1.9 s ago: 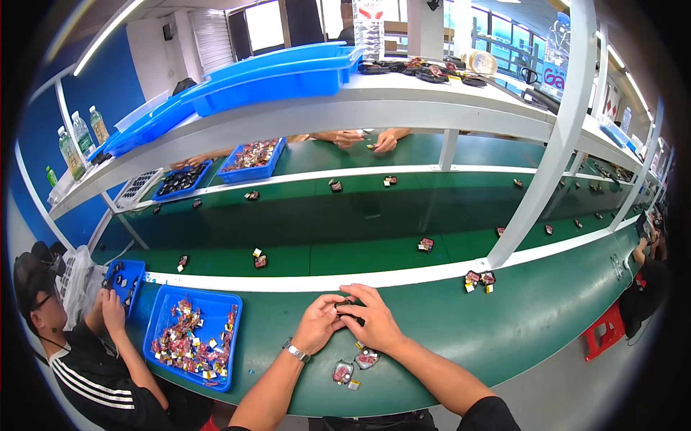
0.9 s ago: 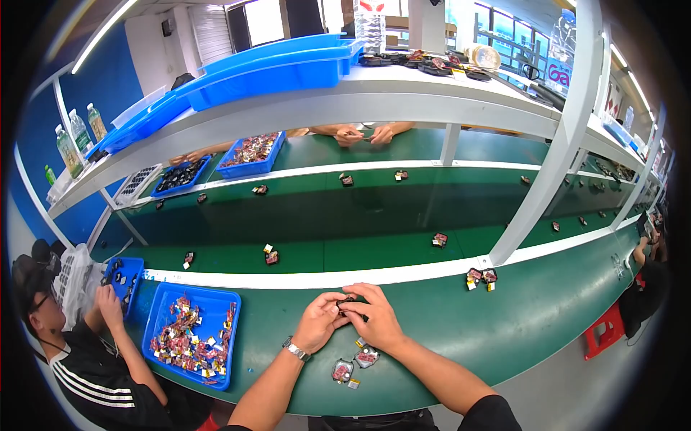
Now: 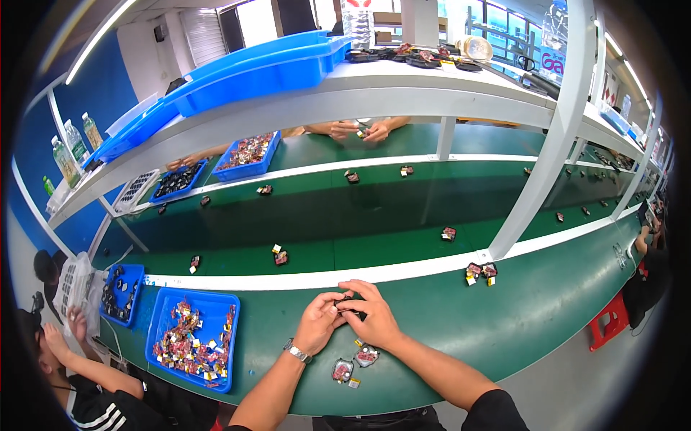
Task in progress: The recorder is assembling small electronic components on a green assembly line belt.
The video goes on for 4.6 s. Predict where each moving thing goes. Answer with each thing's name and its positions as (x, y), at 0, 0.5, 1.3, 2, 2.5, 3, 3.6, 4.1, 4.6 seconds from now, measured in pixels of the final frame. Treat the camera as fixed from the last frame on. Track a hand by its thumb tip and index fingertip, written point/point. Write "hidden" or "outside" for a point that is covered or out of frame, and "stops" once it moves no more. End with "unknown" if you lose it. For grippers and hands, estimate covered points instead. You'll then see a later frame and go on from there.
small black electronic module with red wires: (344, 305) (331, 307) (320, 315) (335, 293) (446, 242) stops
small black electronic module with red wires: (281, 256) (281, 256) (281, 256) (281, 256) (292, 260) (295, 337) (323, 316) (317, 315) (326, 320)
left hand: (336, 307)/(340, 297) (335, 306)/(340, 293) (338, 306)/(342, 294) (332, 298)/(333, 288) (311, 288)/(315, 285) (328, 299)/(341, 299) (333, 302)/(340, 290) (338, 307)/(345, 293) (340, 309)/(346, 295)
right hand: (347, 313)/(340, 305) (349, 310)/(345, 304) (348, 307)/(346, 302) (359, 274)/(359, 268) (314, 263)/(330, 249) (348, 316)/(342, 290) (352, 309)/(345, 301) (353, 314)/(351, 308) (351, 317)/(347, 313)

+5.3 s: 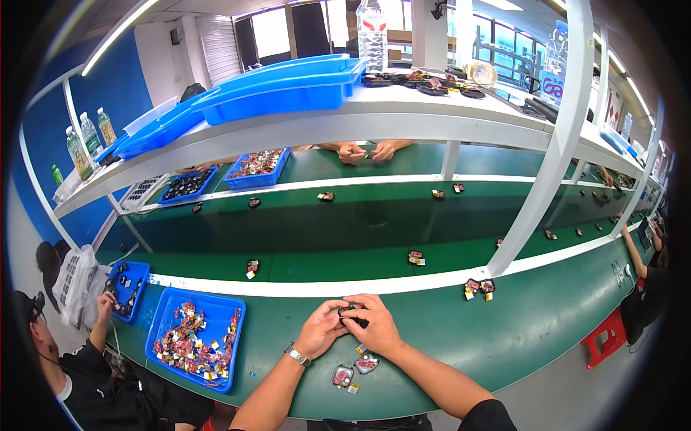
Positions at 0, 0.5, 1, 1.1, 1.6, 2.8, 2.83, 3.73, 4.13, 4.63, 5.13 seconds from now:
small black electronic module with red wires: (348, 314) (347, 313) (343, 314) (344, 314) (342, 314) (343, 314) (343, 314) (383, 249) (401, 253) stops
small black electronic module with red wires: (253, 267) (253, 267) (253, 267) (253, 267) (253, 267) (253, 267) (253, 267) (253, 267) (282, 266) (318, 322) (339, 307)
left hand: (337, 314)/(344, 305) (337, 317)/(342, 306) (334, 317)/(339, 306) (335, 317)/(339, 305) (333, 317)/(338, 305) (339, 315)/(343, 304) (339, 314)/(343, 304) (320, 298)/(322, 294) (312, 295)/(312, 292) (337, 310)/(349, 309) (336, 315)/(343, 302)
right hand: (348, 321)/(344, 314) (346, 323)/(342, 315) (344, 322)/(339, 315) (345, 321)/(341, 314) (343, 323)/(339, 314) (350, 317)/(349, 312) (350, 317)/(349, 312) (373, 248)/(379, 241) (302, 269)/(319, 257) (348, 331)/(343, 309) (349, 321)/(347, 312)

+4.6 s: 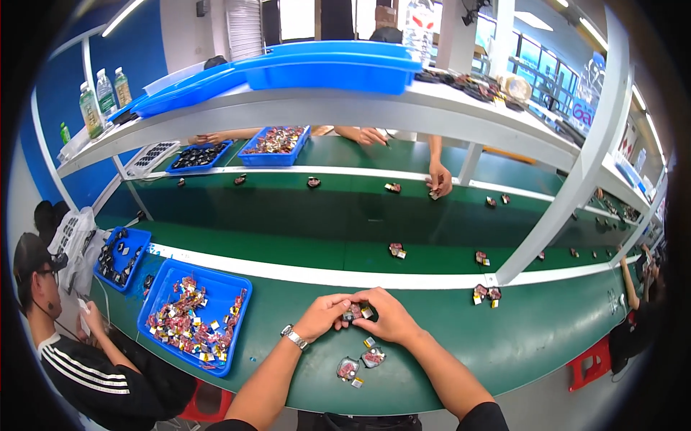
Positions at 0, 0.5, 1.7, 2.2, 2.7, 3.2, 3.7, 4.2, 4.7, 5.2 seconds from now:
small black electronic module with red wires: (355, 312) (373, 300) (377, 303) (387, 302) (394, 299) (393, 300) (390, 298) (396, 296) (395, 295) (382, 295)
left hand: (348, 302)/(359, 301) (346, 307)/(354, 294) (350, 310)/(357, 299) (343, 305)/(351, 296) (339, 304)/(346, 295) (341, 305)/(344, 293) (338, 305)/(343, 293) (334, 302)/(341, 291) (346, 303)/(351, 293) (340, 300)/(348, 292)
right hand: (357, 324)/(355, 301) (360, 314)/(359, 304) (358, 316)/(358, 310) (354, 312)/(354, 307) (348, 311)/(349, 303) (348, 310)/(344, 304) (346, 312)/(343, 304) (342, 309)/(339, 302) (356, 313)/(354, 301) (355, 310)/(356, 302)

